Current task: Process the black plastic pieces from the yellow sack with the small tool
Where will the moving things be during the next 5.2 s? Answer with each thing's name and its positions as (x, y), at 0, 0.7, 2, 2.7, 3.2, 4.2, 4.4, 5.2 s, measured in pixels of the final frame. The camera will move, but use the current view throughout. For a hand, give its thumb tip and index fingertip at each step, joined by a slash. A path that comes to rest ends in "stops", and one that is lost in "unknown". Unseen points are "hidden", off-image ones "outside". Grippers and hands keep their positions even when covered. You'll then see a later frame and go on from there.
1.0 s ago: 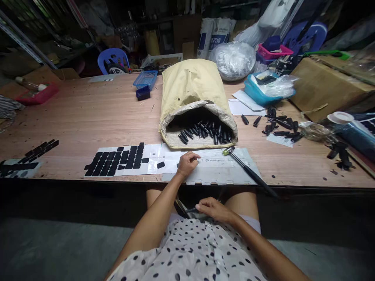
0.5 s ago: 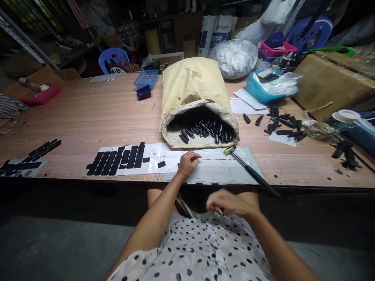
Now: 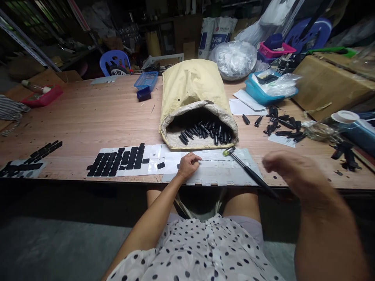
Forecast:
small mallet with yellow tip and black handle: (250, 171) (245, 168) (222, 181) (226, 182) (246, 160) (243, 161) stops
black plastic piece: hidden (180, 138) (203, 164) (205, 165) (207, 166) hidden hidden hidden
black plastic piece: (183, 140) (183, 140) (183, 140) (183, 140) (183, 140) (183, 140) (183, 140) (198, 145)
left hand: (196, 164)/(202, 162) (184, 139)/(180, 143) (205, 168)/(206, 165) (205, 168)/(206, 165) (206, 169)/(206, 166) (207, 209)/(208, 204) (202, 156)/(199, 163) (194, 150)/(194, 148)
right hand: (256, 161)/(253, 157) (239, 165)/(241, 163) (219, 177)/(212, 167) (224, 180)/(216, 170) (240, 155)/(237, 150) (236, 156)/(236, 150) stops

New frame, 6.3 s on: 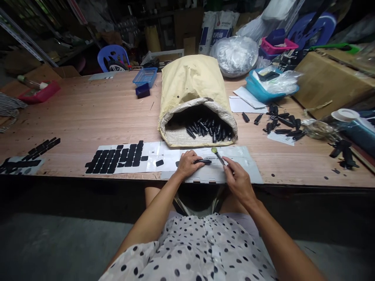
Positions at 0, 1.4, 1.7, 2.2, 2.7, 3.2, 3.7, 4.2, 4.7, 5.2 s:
small mallet with yellow tip and black handle: (228, 168) (246, 162) (246, 163) (245, 162) (242, 162) (243, 162) (233, 163) (221, 174) (243, 163) (243, 160)
black plastic piece: (203, 162) (202, 162) (215, 205) hidden hidden hidden hidden hidden hidden hidden
black plastic piece: (191, 133) (191, 133) (191, 133) (191, 133) (190, 131) (200, 159) (202, 159) (202, 159) (203, 160) (200, 154)
left hand: (203, 163)/(203, 160) (202, 164)/(202, 161) (212, 207)/(214, 204) (211, 208)/(212, 202) (192, 135)/(189, 136) (199, 161)/(199, 158) (201, 162)/(202, 159) (202, 163)/(203, 160) (202, 163)/(203, 159) (197, 150)/(199, 159)
right hand: (225, 166)/(220, 157) (239, 157)/(236, 151) (239, 157)/(237, 151) (238, 157)/(237, 151) (237, 157)/(235, 150) (237, 156)/(236, 150) (230, 160)/(225, 152) (217, 170)/(211, 163) (239, 161)/(235, 153) (238, 156)/(235, 151)

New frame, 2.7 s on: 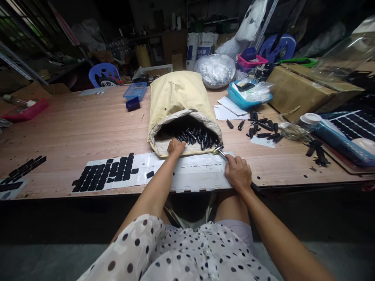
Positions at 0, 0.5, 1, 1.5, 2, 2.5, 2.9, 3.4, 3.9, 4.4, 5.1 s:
small mallet with yellow tip and black handle: (233, 167) (233, 167) (223, 169) (212, 181) (233, 168) (233, 165) (238, 165) stops
black plastic piece: (180, 140) (192, 167) (194, 167) (194, 168) (195, 168) (192, 163) (198, 219) hidden hidden hidden hidden
left hand: (184, 144)/(181, 146) (191, 170)/(191, 167) (193, 171)/(194, 167) (194, 171)/(196, 168) (195, 172)/(195, 167) (188, 159)/(191, 167) (198, 213)/(197, 217) (206, 182)/(208, 184) (201, 147)/(198, 148) (192, 167)/(192, 164) (201, 167)/(199, 165)
right hand: (227, 163)/(225, 157) (227, 162)/(225, 156) (220, 167)/(215, 159) (208, 178)/(202, 171) (229, 167)/(224, 159) (228, 162)/(225, 157) (231, 161)/(231, 155) stops

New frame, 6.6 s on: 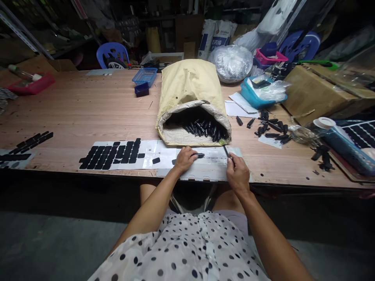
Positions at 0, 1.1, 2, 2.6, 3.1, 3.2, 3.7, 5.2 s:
small mallet with yellow tip and black handle: (231, 162) (219, 167) (209, 168) (220, 166) (222, 168) (220, 168) (218, 167) (229, 163)
right hand: (228, 159)/(225, 153) (216, 164)/(213, 158) (208, 167)/(201, 159) (218, 164)/(213, 155) (219, 163)/(216, 156) (218, 164)/(214, 157) (215, 165)/(210, 157) (225, 158)/(222, 153)

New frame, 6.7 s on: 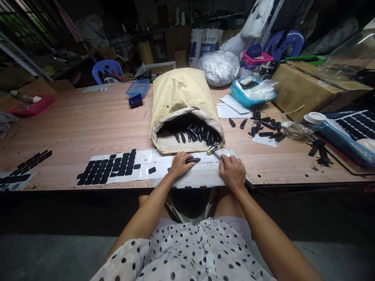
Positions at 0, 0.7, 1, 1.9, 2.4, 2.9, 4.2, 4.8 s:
small mallet with yellow tip and black handle: (227, 165) (211, 171) (208, 173) (227, 164) (225, 164) (226, 164) (226, 164) (208, 177)
black plastic piece: (193, 160) (193, 158) (193, 159) (195, 159) (204, 173) hidden hidden hidden
black plastic piece: (177, 137) (177, 137) (177, 137) (177, 137) (177, 137) (177, 137) (191, 166) (191, 165)
left hand: (192, 163)/(193, 159) (194, 161)/(194, 158) (194, 161)/(195, 158) (192, 157)/(194, 160) (200, 173)/(201, 176) unknown
right hand: (222, 161)/(220, 156) (208, 168)/(202, 161) (207, 168)/(201, 162) (220, 159)/(217, 154) (219, 159)/(216, 154) (219, 159)/(216, 153) (218, 158)/(217, 154) (205, 174)/(198, 166)

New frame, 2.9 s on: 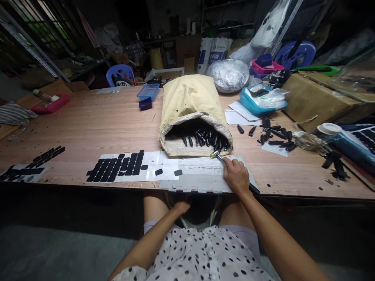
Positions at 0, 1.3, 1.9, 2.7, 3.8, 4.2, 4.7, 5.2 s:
small mallet with yellow tip and black handle: (233, 171) (233, 171) (215, 183) (234, 173) (237, 171) stops
black plastic piece: (185, 141) (197, 170) (198, 170) (198, 170) hidden hidden hidden hidden
black plastic piece: (190, 141) (190, 141) (190, 141) (190, 141) (190, 141) (190, 141) (192, 142) (199, 170)
right hand: (225, 165)/(223, 159) (225, 164)/(224, 160) (211, 179)/(205, 171) (229, 169)/(224, 162) (229, 166)/(226, 163) stops

